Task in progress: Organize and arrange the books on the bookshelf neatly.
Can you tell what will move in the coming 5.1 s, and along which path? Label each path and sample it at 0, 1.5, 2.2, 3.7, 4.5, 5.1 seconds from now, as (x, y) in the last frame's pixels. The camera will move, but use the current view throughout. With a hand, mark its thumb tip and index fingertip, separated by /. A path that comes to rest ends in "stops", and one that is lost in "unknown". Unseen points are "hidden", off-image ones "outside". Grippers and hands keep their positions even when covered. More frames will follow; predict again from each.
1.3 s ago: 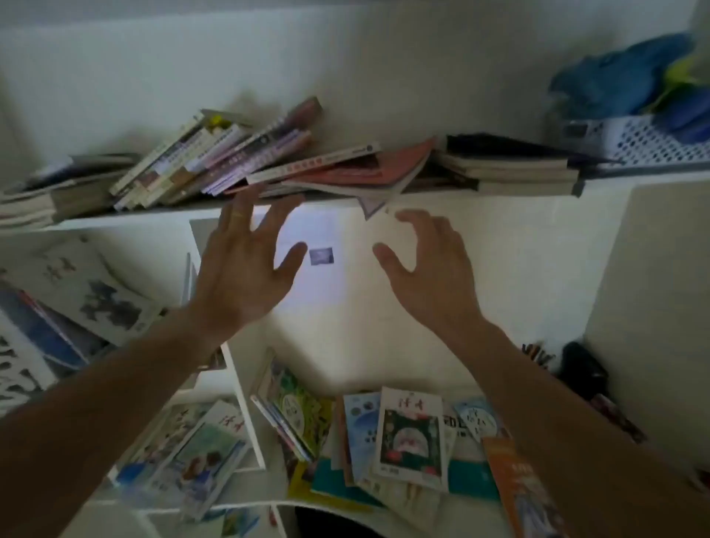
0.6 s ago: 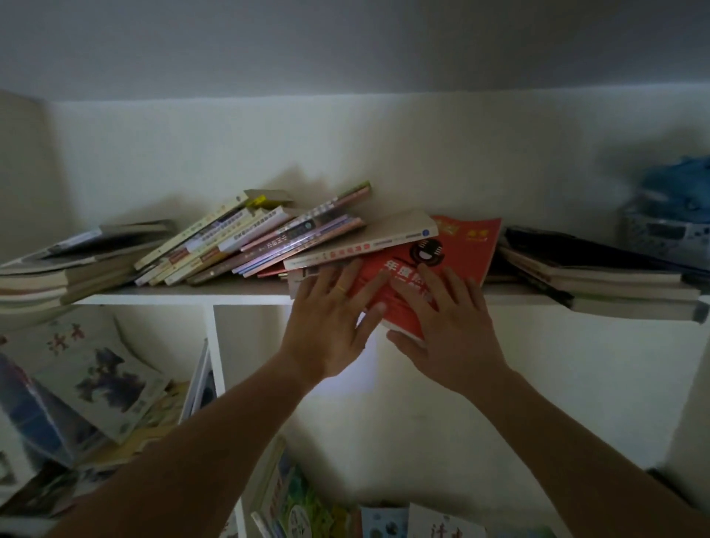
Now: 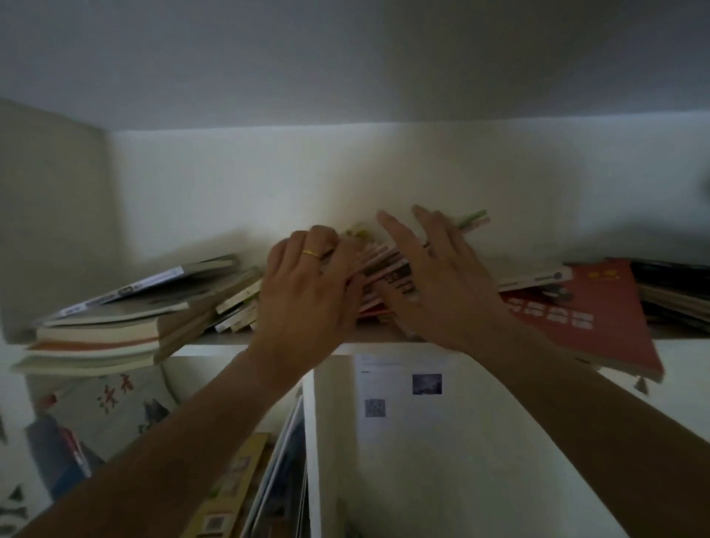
red workbook with white back cover: (588, 316) (577, 188) outside hidden hidden hidden
white tongue-diagnosis book with lilac spine: (144, 283) (144, 283) hidden (146, 276) (62, 246) (18, 225)
bunch of cream-green and orange paperbacks: (117, 342) hidden hidden (140, 335) (119, 337) (138, 300)
thin gray book with dark spine: (150, 305) hidden hidden (184, 304) (168, 298) hidden
left hand: (356, 271)/(347, 246) (496, 191)/(494, 182) (650, 241)/(636, 230) (115, 290)/(124, 274) (38, 227)/(18, 260) (135, 318)/(130, 271)
right hand: (376, 285)/(389, 214) (692, 195)/outside outside (163, 364)/(189, 306) (173, 342)/(185, 306) (164, 314)/(175, 247)

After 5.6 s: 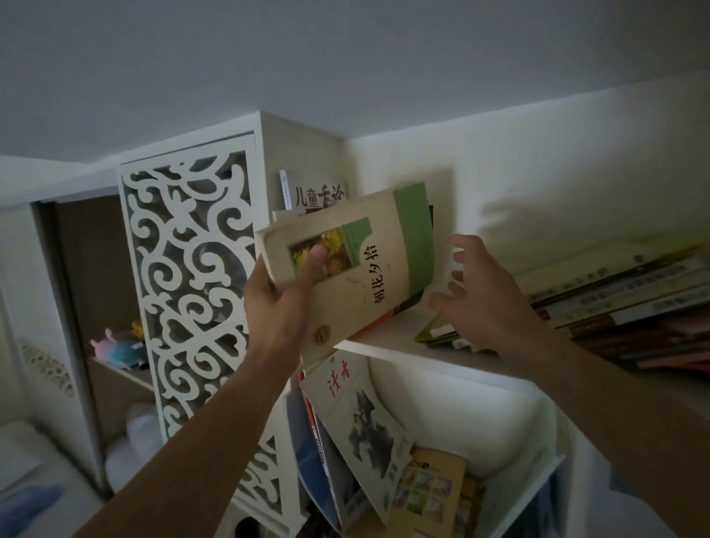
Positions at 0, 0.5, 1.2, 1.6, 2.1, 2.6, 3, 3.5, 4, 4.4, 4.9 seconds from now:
white tongue-diagnosis book with lilac spine: (314, 197) (314, 197) (314, 197) (314, 197) (314, 197) (314, 197) (314, 197) (270, 223) (254, 220) stops
bunch of cream-green and orange paperbacks: (349, 266) (371, 276) (377, 234) (348, 233) (353, 231) (317, 221) (335, 227) (340, 239) (365, 236) stops
thin gray book with dark spine: hidden hidden (320, 152) (327, 179) (335, 209) (301, 215) (315, 218) (317, 216) (313, 194) stops
small picture booklets with phoenix cover: hidden hidden hidden hidden hidden hidden hidden (321, 249) (323, 242) (323, 238) (315, 230)
left hand: (316, 250)/(309, 246) (349, 258)/(327, 237) (365, 275)/(324, 264) (389, 289)/(344, 273) (355, 275)/(335, 233) (330, 286)/(292, 251) (338, 274)/(319, 262) (313, 270)/(315, 265) (332, 286)/(304, 242) (348, 272)/(328, 237) (323, 247)/(304, 207)
right hand: (427, 296)/(445, 240) (367, 288)/(344, 209) (388, 226)/(393, 221) (323, 260)/(352, 223) (342, 260)/(363, 242) (305, 250)/(337, 230) (323, 260)/(340, 229) (321, 255)/(335, 229) (341, 271)/(371, 238) (339, 265)/(366, 236) (341, 266)/(365, 234)

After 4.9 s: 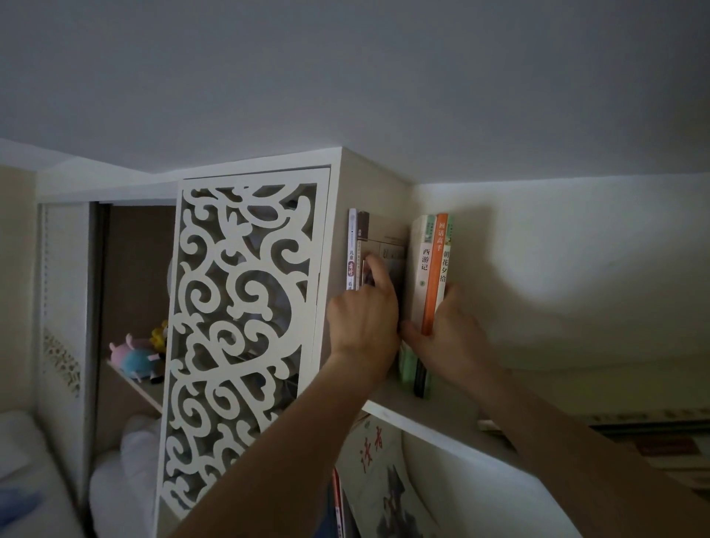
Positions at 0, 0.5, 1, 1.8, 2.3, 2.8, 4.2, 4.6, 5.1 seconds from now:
bunch of cream-green and orange paperbacks: (429, 294) (425, 293) (381, 292) (382, 281) (397, 277) (388, 286) (382, 284) stops
small picture booklets with phoenix cover: (377, 277) (382, 285) (264, 287) (433, 318) (422, 304) (413, 314) (411, 299) stops
cream paperback: (610, 397) (610, 397) (610, 397) (610, 397) (610, 397) (610, 397) (616, 389) (534, 327) (465, 276)
thin yellow book: hidden hidden hidden hidden hidden hidden outside (575, 313) (497, 302)
green-spined animal book with camel cover: hidden hidden hidden hidden hidden hidden hidden (583, 338) (534, 376)
pair of white and cream paperbacks: hidden hidden hidden hidden hidden hidden (689, 428) (594, 371) (566, 416)
left hand: (382, 297)/(369, 250) (378, 303)/(366, 297) (230, 291)/(227, 296) (414, 339)/(393, 322) (412, 329)/(375, 309) (405, 348)/(369, 345) (605, 426)/(545, 375) (534, 354)/(506, 329) (461, 330)/(490, 267)
right hand: (400, 322)/(430, 289) (399, 330)/(431, 287) (354, 320)/(401, 261) (436, 325)/(433, 328) (377, 326)/(398, 311) (382, 333)/(396, 311) outside (665, 355)/(601, 266) (592, 418)/(535, 333)

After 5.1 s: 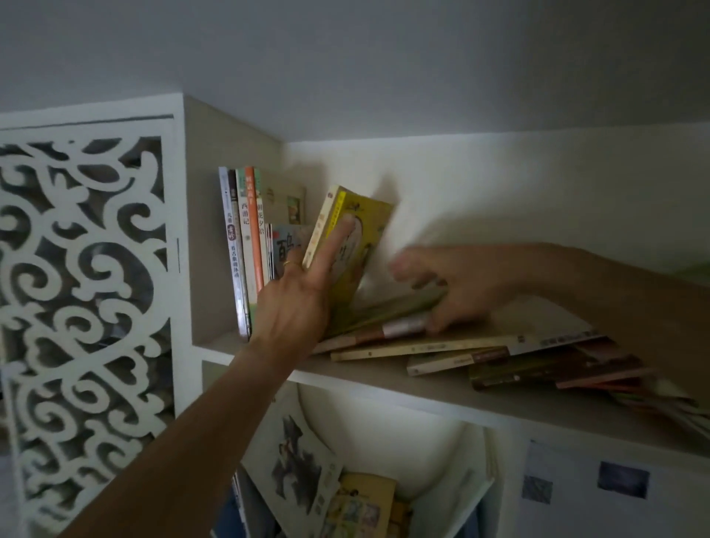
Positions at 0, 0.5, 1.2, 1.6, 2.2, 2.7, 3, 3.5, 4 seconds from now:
small picture booklets with phoenix cover: (286, 246) (286, 246) (286, 246) (286, 246) hidden hidden hidden hidden (268, 245)
cream paperback: (321, 227) (349, 238) (259, 225) (280, 235) (243, 217) (259, 230) (259, 235) (267, 229) (271, 231)
thin yellow book: (353, 250) (373, 241) (275, 228) (295, 237) (264, 218) (275, 231) (277, 227) (304, 233) (286, 230)
green-spined animal book with camel cover: (383, 308) (340, 275) (281, 227) (302, 231) (272, 206) (284, 215) (299, 214) (315, 218) (291, 224)
pair of white and cream paperbacks: (405, 336) (414, 291) (297, 244) (317, 246) (295, 222) (305, 237) (319, 229) (337, 235) (309, 236)
left hand: (327, 279)/(341, 217) (389, 323)/(366, 257) (339, 307)/(251, 222) (332, 299)/(277, 232) (316, 293)/(295, 238) (303, 314)/(282, 261) (313, 303)/(284, 260) (320, 290)/(305, 280) (283, 286)/(282, 257)
right hand: (421, 333)/(385, 273) (420, 275)/(399, 258) (279, 277)/(313, 262) (288, 274)/(323, 260) (252, 179)/(267, 167) (277, 181)/(275, 163) (284, 252)/(319, 200) (297, 280)/(328, 245) (276, 281)/(310, 251)

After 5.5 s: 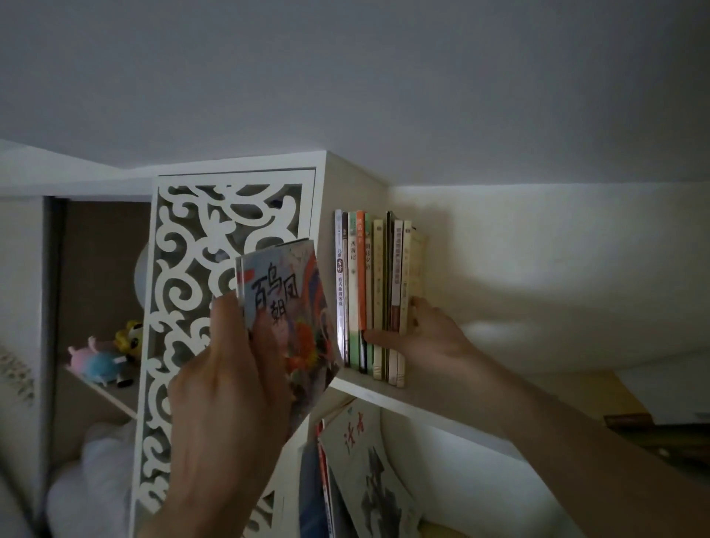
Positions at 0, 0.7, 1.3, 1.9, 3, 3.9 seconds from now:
small picture booklets with phoenix cover: (291, 327) (441, 310) (438, 306) (444, 279) (431, 287) (464, 284)
cream paperback: (378, 297) (374, 267) (373, 259) (379, 268) stops
thin yellow book: (386, 297) (386, 271) (385, 264) (388, 268) (363, 271) (431, 320)
green-spined animal book with camel cover: (390, 291) (391, 263) (391, 258) (404, 263) (384, 295) (382, 273)
pair of white and cream paperbacks: (403, 300) (401, 265) (407, 274) (417, 273) (401, 296) (394, 278)
left hand: (268, 315)/(265, 328) (413, 323)/(410, 303) (410, 321)/(403, 294) (410, 318)/(403, 294) (352, 320)/(355, 284) (414, 352)/(412, 332)
right hand: (362, 328)/(390, 305) (431, 302)/(433, 304) (425, 323)/(442, 271) (403, 299)/(413, 275) (396, 300)/(397, 312) (409, 323)/(437, 299)

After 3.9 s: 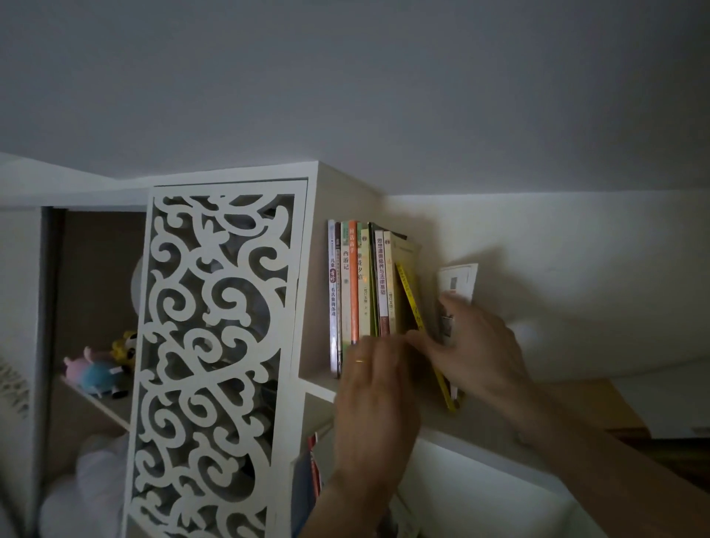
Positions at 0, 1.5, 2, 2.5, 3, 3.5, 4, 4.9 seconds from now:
small picture booklets with phoenix cover: (457, 294) (464, 286) hidden hidden hidden hidden hidden (408, 326)
cream paperback: (365, 288) (365, 288) (365, 288) (396, 289) (423, 290) (396, 284) (366, 279) (367, 255)
thin yellow book: (424, 331) (448, 283) (424, 280) (441, 281) (470, 260) (436, 271) (399, 277) (398, 265)
green-spined animal book with camel cover: (374, 283) (399, 279) (337, 299) (329, 306) (379, 280) (374, 257) (361, 256) (361, 246)
pair of white and cream paperbacks: (386, 288) (433, 291) (409, 269) (430, 261) (454, 272) (421, 278) (382, 281) (378, 256)
left hand: (406, 364)/(404, 344) (412, 341)/(393, 313) (332, 328)/(318, 304) (317, 311)/(310, 302) (382, 320)/(368, 309) (388, 330)/(381, 282) (370, 339)/(355, 290) (396, 337)/(378, 286)
right hand: (401, 334)/(430, 310) (397, 330)/(453, 267) (363, 317)/(392, 266) (387, 327)/(437, 267) (406, 341)/(470, 274) (383, 329)/(435, 269) (354, 323)/(391, 271) (410, 313)/(393, 271)

